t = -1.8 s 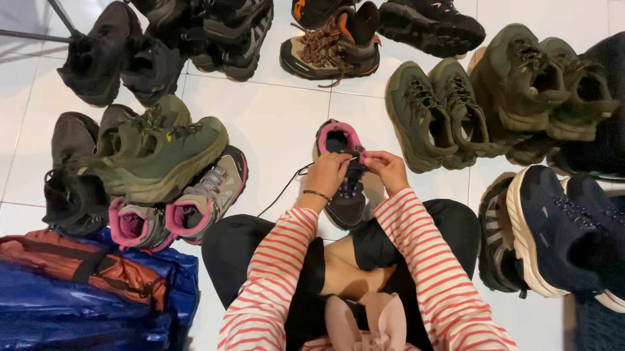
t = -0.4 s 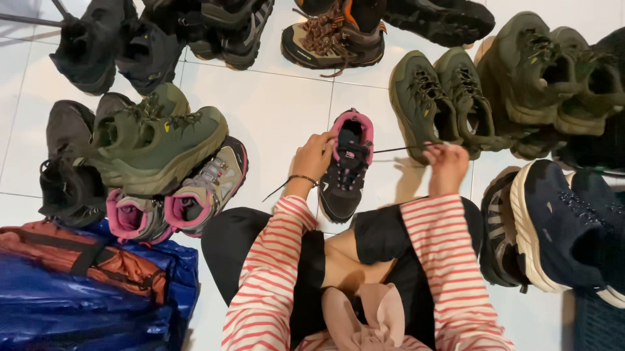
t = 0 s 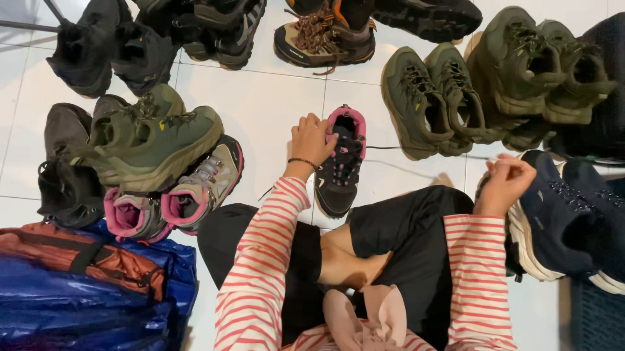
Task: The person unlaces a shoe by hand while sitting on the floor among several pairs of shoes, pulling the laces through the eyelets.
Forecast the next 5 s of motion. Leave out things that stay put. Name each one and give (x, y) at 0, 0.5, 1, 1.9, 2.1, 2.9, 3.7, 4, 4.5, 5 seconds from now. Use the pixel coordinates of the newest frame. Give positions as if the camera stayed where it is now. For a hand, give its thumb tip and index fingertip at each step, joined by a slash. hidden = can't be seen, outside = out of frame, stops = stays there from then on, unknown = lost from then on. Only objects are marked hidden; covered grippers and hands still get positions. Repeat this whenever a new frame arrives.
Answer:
black shoe with pink collar: (341, 162) (340, 163) (335, 165) (335, 167) (335, 168) (334, 179) (332, 166) stops
black shoelace: (345, 160) (341, 164) (336, 167) (336, 169) (336, 170) (336, 180) (335, 164) stops
left hand: (336, 135)/(328, 132) (337, 147)/(337, 130) (306, 153)/(303, 165) (306, 159)/(305, 171) (306, 161)/(304, 171) (308, 206)/(316, 210) (334, 174)/(329, 168) (329, 174)/(329, 172) (328, 172)/(325, 165) (327, 160)/(327, 156)
right hand: (503, 162)/(510, 163) (364, 159)/(363, 150) (373, 152)/(374, 159) (339, 158)/(337, 149) (339, 145)/(346, 133) (395, 186)/(387, 189) (342, 177)/(345, 172) (346, 175)/(350, 172) (356, 166)/(356, 157) (345, 158)/(350, 156)

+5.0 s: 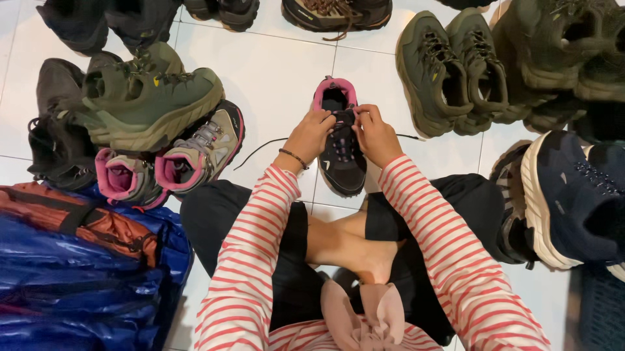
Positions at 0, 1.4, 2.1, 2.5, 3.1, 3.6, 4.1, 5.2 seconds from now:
black shoelace: (342, 136) (343, 134) (344, 134) (343, 136) (348, 145) (347, 150) (343, 141) (347, 137)
left hand: (333, 128)/(333, 124) (336, 145)/(331, 117) (305, 126)/(302, 133) (312, 143)/(311, 153) (373, 231)/(383, 234) (319, 222)/(329, 234) (307, 137)/(321, 147) (338, 143)/(338, 138)
right hand: (353, 125)/(359, 123) (352, 140)/(364, 116) (390, 113)/(396, 121) (409, 154)/(407, 163) (371, 184)/(366, 193) (400, 188)/(393, 199) (424, 167)/(429, 142) (362, 133)/(369, 133)

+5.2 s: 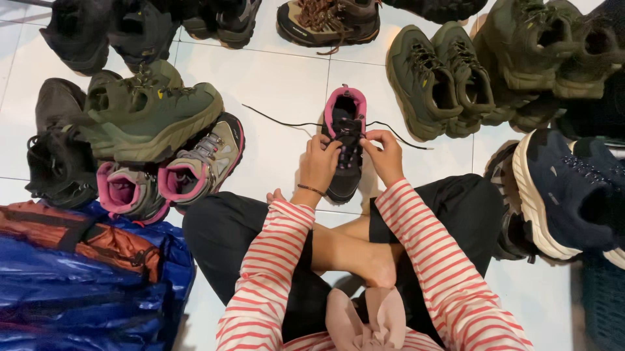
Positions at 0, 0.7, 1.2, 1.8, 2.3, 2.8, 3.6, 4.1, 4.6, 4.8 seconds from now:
left hand: (339, 150)/(338, 144) (326, 144)/(329, 146) (323, 143)/(323, 140) (340, 156)/(327, 140) (338, 156)/(332, 154) (336, 157)/(337, 155) (348, 168)/(345, 160) (344, 169)/(341, 169) (325, 165)/(327, 150) (325, 159)/(325, 148)
right hand: (361, 139)/(367, 139) (349, 166)/(358, 156) (349, 165)/(349, 151) (352, 157)/(354, 156) (352, 159)/(358, 155) (360, 158)/(362, 153) (345, 179)/(360, 159) (338, 198)/(356, 166) (357, 215)/(373, 209) (366, 215)/(372, 210)

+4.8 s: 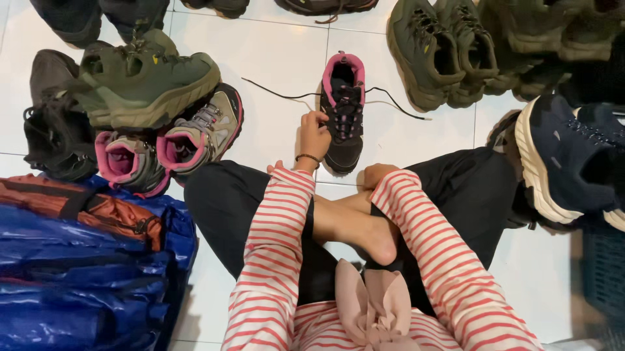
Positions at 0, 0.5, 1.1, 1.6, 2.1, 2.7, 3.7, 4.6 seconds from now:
left hand: (322, 132)/(322, 121) (323, 128)/(325, 119) (330, 141)/(333, 129) (323, 131)/(330, 113) (331, 132)/(333, 132) (334, 149)/(333, 127) (332, 150)/(331, 114) (351, 128)/(347, 128)
right hand: (364, 189)/(370, 185) (371, 193)/(378, 189) (369, 150)/(370, 149) (343, 126)/(343, 124) (352, 121)/(354, 119) (340, 142)/(345, 141) (343, 143)/(346, 147) (347, 152)/(355, 141)

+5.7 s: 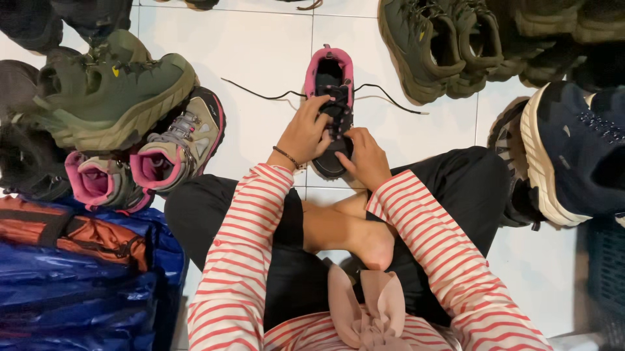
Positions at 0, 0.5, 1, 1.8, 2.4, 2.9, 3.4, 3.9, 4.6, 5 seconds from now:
left hand: (326, 129)/(326, 120) (307, 134)/(324, 104) (307, 121)/(321, 112) (326, 122)/(324, 117) (324, 123)/(323, 116) (326, 123)/(323, 115) (326, 116)/(325, 110) (322, 114)/(322, 116) (320, 115)/(314, 114) (315, 114)/(320, 89)
right hand: (338, 155)/(346, 135) (344, 119)/(338, 116) (326, 119)/(332, 117) (350, 116)/(346, 114) (343, 116)/(346, 111) (343, 111)/(345, 103) (345, 112)/(350, 108) (344, 122)/(349, 115) (339, 118)/(344, 112) (335, 115)/(340, 112)

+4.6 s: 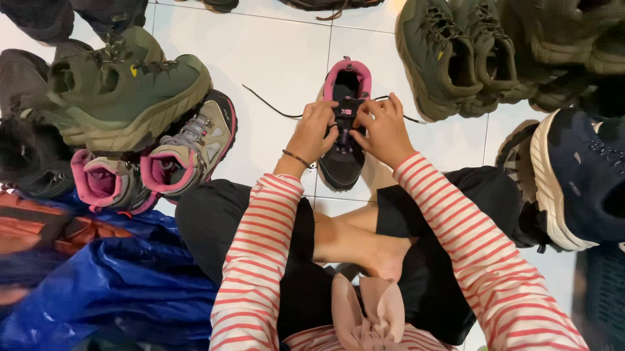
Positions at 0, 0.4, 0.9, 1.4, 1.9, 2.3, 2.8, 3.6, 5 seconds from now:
black shoe with pink collar: (344, 124) (343, 124) (350, 122) (350, 122) (350, 123) (350, 124) (350, 124) (347, 124) (359, 183)
black shoelace: (344, 125) (341, 124) (351, 121) (352, 121) (353, 122) (352, 123) (355, 123) (352, 124) (363, 171)
left hand: (335, 127)/(329, 126) (330, 127)/(338, 102) (341, 131)/(341, 126) (364, 153)/(349, 108) (362, 155)/(351, 108) (355, 149)/(342, 99) (354, 136)/(340, 100) (303, 117)/(293, 128) (252, 77)/(276, 69)
right hand: (353, 131)/(359, 126) (349, 129)/(355, 126) (365, 123)/(365, 122) (362, 114)/(363, 113) (366, 110)/(367, 109) (350, 117)/(350, 110) (374, 88)/(374, 69) (432, 116)/(432, 125) (551, 90)/(561, 92)

